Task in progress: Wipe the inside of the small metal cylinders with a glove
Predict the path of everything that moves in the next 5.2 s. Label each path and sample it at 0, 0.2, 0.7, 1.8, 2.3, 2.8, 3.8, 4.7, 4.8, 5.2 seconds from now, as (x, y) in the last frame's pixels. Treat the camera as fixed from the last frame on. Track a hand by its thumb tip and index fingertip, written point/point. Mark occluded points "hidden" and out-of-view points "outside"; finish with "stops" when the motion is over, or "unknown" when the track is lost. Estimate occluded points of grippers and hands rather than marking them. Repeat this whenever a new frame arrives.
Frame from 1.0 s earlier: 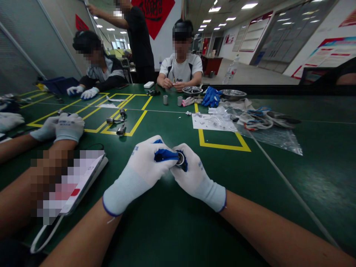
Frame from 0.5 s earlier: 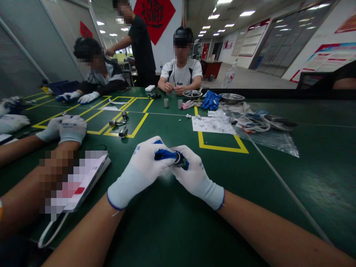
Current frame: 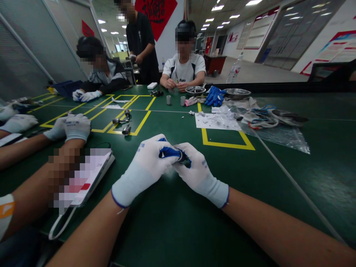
small metal cylinder with black stem: (180, 156) (180, 156) (180, 152) (181, 152) (183, 150) (183, 151) (182, 153) (183, 151) (183, 151) (188, 154)
left hand: (178, 156)/(175, 163) (178, 157)/(175, 165) (163, 142)/(158, 119) (165, 145)/(167, 142) (176, 150)/(175, 145) (176, 150)/(177, 142) (177, 153)/(171, 156) (182, 155)/(178, 158) (187, 159)/(183, 154) (191, 164)/(187, 150)
right hand: (172, 159)/(170, 153) (172, 161)/(169, 155) (172, 156)/(171, 148) (173, 157)/(174, 147) (175, 153)/(175, 147) (175, 154)/(175, 150) (172, 157)/(173, 149) (177, 158)/(174, 151) (178, 156)/(176, 149) (176, 155)/(177, 151)

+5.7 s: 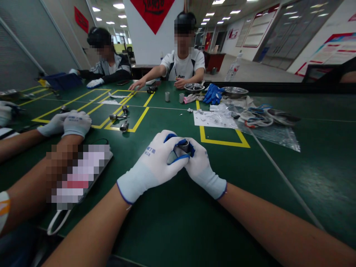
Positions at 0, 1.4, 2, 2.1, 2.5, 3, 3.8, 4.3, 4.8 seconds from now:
small metal cylinder with black stem: (182, 148) (181, 145) (149, 131) (146, 136) (148, 139) (148, 138) (148, 130) (148, 122) (153, 111)
left hand: (185, 157)/(186, 145) (180, 151)/(175, 139) (151, 137)/(150, 128) (148, 141)/(148, 131) (147, 143)/(148, 132) (147, 139)/(144, 138) (145, 138)/(146, 135) (153, 129)/(150, 125) (157, 119)/(153, 115)
right hand: (175, 147)/(175, 145) (171, 150)/(177, 131) (176, 144)/(181, 132) (177, 144)/(179, 134) (177, 144)/(176, 135) (177, 145)/(175, 139) stops

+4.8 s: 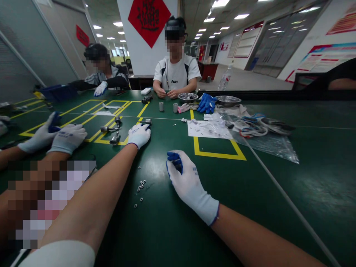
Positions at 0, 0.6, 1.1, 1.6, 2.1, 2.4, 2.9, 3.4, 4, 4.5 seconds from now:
small metal cylinder with black stem: (147, 122) (146, 109) hidden hidden hidden hidden hidden hidden hidden hidden
small metal cylinder with black stem: (115, 139) (115, 139) (115, 139) (130, 137) (148, 135) (163, 153) (173, 158) (174, 158) (171, 162) (171, 170)
left hand: (151, 130)/(148, 126) (153, 113)/(147, 112) (148, 126)/(142, 122) unknown
right hand: (168, 161)/(166, 156) (165, 168)/(166, 160) (168, 162)/(166, 161) (168, 161)/(165, 163) (171, 158)/(168, 157) (170, 167)/(172, 150) (167, 161)/(167, 163) (166, 161)/(166, 160) (164, 165)/(163, 162) (165, 174)/(164, 174)

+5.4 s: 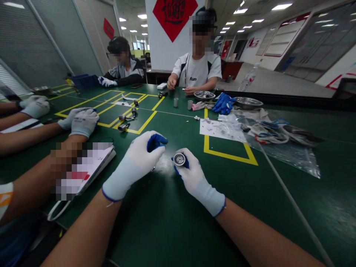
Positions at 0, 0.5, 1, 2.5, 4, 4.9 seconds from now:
left hand: (163, 147)/(165, 144) (154, 169)/(153, 166) (168, 157)/(170, 155) (177, 159)/(176, 165) (176, 154)/(172, 152) (154, 165)/(148, 168)

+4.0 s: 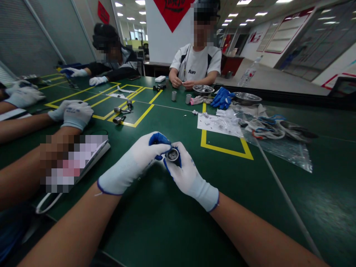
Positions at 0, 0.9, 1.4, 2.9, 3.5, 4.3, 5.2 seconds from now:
small metal cylinder with black stem: (173, 155) (174, 152) (174, 152) (178, 154) (179, 152) (177, 154) (164, 137)
left hand: (172, 146)/(168, 145) (149, 159)/(144, 162) (151, 147)/(149, 146) (177, 155)/(175, 158) (178, 154)/(176, 154) (178, 154)/(174, 160) (167, 144)/(166, 137)
right hand: (165, 158)/(166, 155) (168, 158)/(167, 151) (169, 157)/(168, 150) (167, 158)/(169, 153) (168, 157)/(170, 152) (168, 158)/(169, 153) (178, 152)/(188, 129)

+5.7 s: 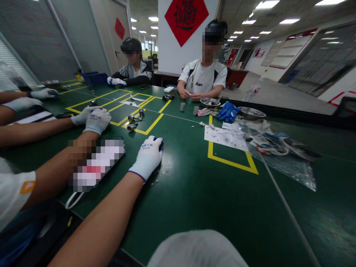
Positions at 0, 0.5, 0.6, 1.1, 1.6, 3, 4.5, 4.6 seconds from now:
small metal cylinder with black stem: (161, 144) (162, 142) (162, 140) (161, 133) (161, 121) hidden hidden hidden
small metal cylinder with black stem: (131, 127) (131, 127) (131, 127) (131, 127) (131, 127) hidden (184, 171) (184, 171)
left hand: (160, 148)/(162, 140) (163, 148)/(160, 145) (165, 149)/(161, 145) (167, 141)/(163, 135) (169, 128)/(163, 124) (153, 107)/(148, 102) (160, 171)/(160, 165) (160, 171)/(160, 165)

